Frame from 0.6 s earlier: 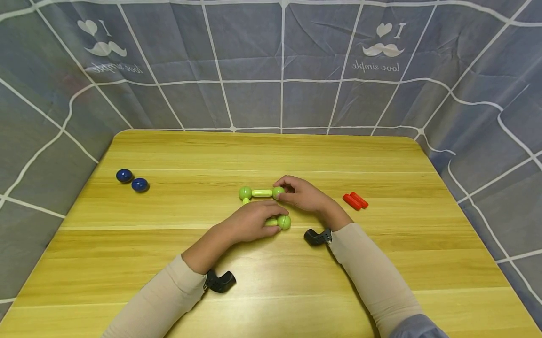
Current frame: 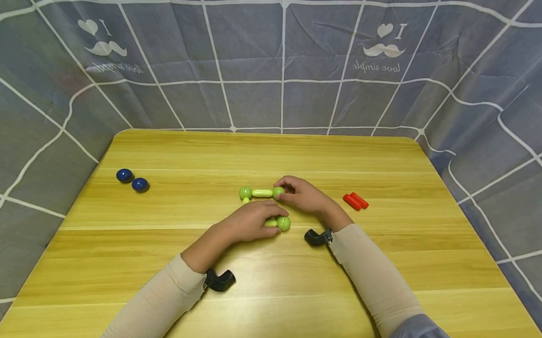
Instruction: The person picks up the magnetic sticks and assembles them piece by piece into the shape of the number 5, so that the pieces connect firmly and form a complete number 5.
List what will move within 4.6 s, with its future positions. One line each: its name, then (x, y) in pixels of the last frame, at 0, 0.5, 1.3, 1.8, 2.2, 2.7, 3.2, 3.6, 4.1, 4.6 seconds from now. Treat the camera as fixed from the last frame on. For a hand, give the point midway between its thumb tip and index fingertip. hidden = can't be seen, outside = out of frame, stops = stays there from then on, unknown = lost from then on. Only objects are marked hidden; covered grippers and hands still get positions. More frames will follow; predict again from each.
green magnetic stick-and-ball assembly: (246, 201) (246, 201) (246, 207) (245, 207) (246, 208) (247, 207) (255, 195) (257, 185) stops
red magnetic stick: (351, 202) (351, 202) (349, 200) (345, 203) (341, 204) (341, 201) (332, 202) (319, 206) (304, 209) (297, 211)
left hand: (280, 222) (280, 221) (240, 229) (240, 227) (241, 226) (246, 225) (253, 214) (257, 202) (256, 198) (256, 198)
right hand: (272, 194) (290, 186) (349, 201) (345, 206) (339, 205) (339, 200) (330, 203) (318, 205) (302, 208) (295, 209)

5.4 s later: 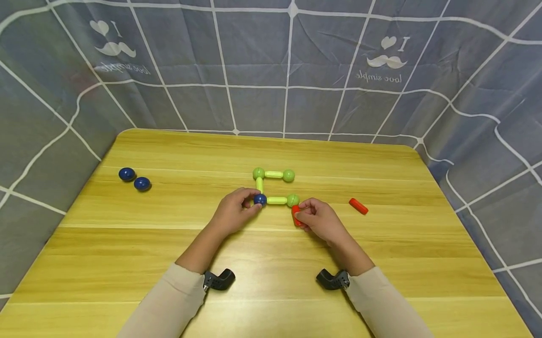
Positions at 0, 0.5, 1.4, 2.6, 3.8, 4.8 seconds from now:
left hand: (258, 201) (258, 200) (258, 201) (257, 200) (240, 193) (140, 171)
right hand: (295, 213) (294, 213) (294, 213) (289, 197) stops

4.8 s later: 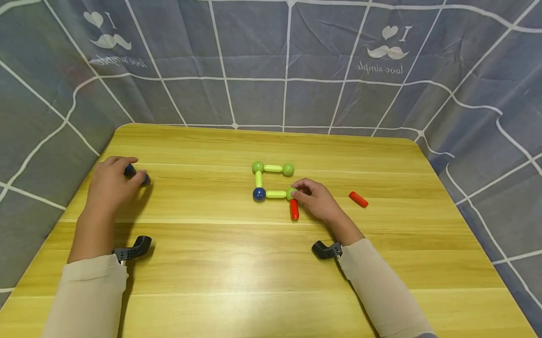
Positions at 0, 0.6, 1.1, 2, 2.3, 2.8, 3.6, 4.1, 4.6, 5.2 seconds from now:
blue magnetic ball: (145, 178) (144, 180) (159, 176) (254, 207) (265, 210) (279, 215) (291, 228) stops
left hand: (138, 166) (147, 179) (164, 174) (256, 209) (266, 212) (280, 217) (292, 232) (292, 232) (287, 234) (291, 232)

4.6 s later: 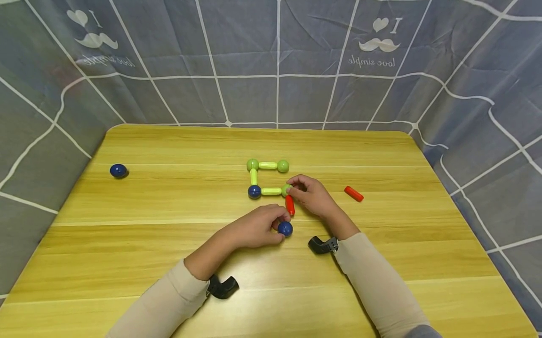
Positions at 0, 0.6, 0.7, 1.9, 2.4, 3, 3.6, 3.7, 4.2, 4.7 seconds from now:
red magnetic stick: (354, 193) (354, 193) (354, 193) (354, 193) (354, 193) (354, 193) (354, 193) (354, 193) (353, 195) (322, 194)
left hand: (283, 231) (287, 229) (287, 229) (246, 187) (251, 191) stops
right hand: (283, 187) (283, 187) (284, 188) (284, 188) (284, 188) (284, 190) (327, 175) (340, 177) (350, 197) (318, 198)

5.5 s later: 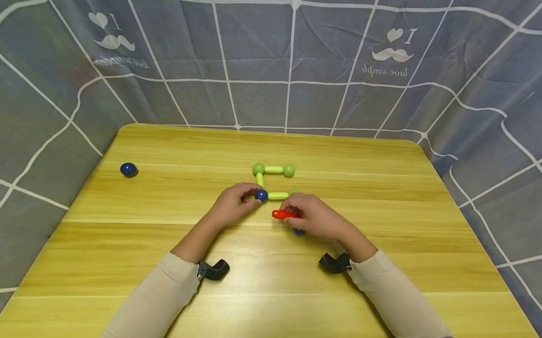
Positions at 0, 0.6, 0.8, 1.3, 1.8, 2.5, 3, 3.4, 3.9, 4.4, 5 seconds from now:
red magnetic stick: (284, 215) (280, 223) stops
blue magnetic ball: (129, 169) (129, 169) (129, 169) (129, 169) (129, 169) (129, 169) (130, 169) (130, 169) (140, 171) (200, 192) (252, 221)
left hand: (258, 196) (258, 196) (258, 196) (258, 196) (258, 196) (242, 183) (156, 157) (128, 160) (144, 169) (201, 194) (252, 224)
right hand: (280, 220) (276, 226) stops

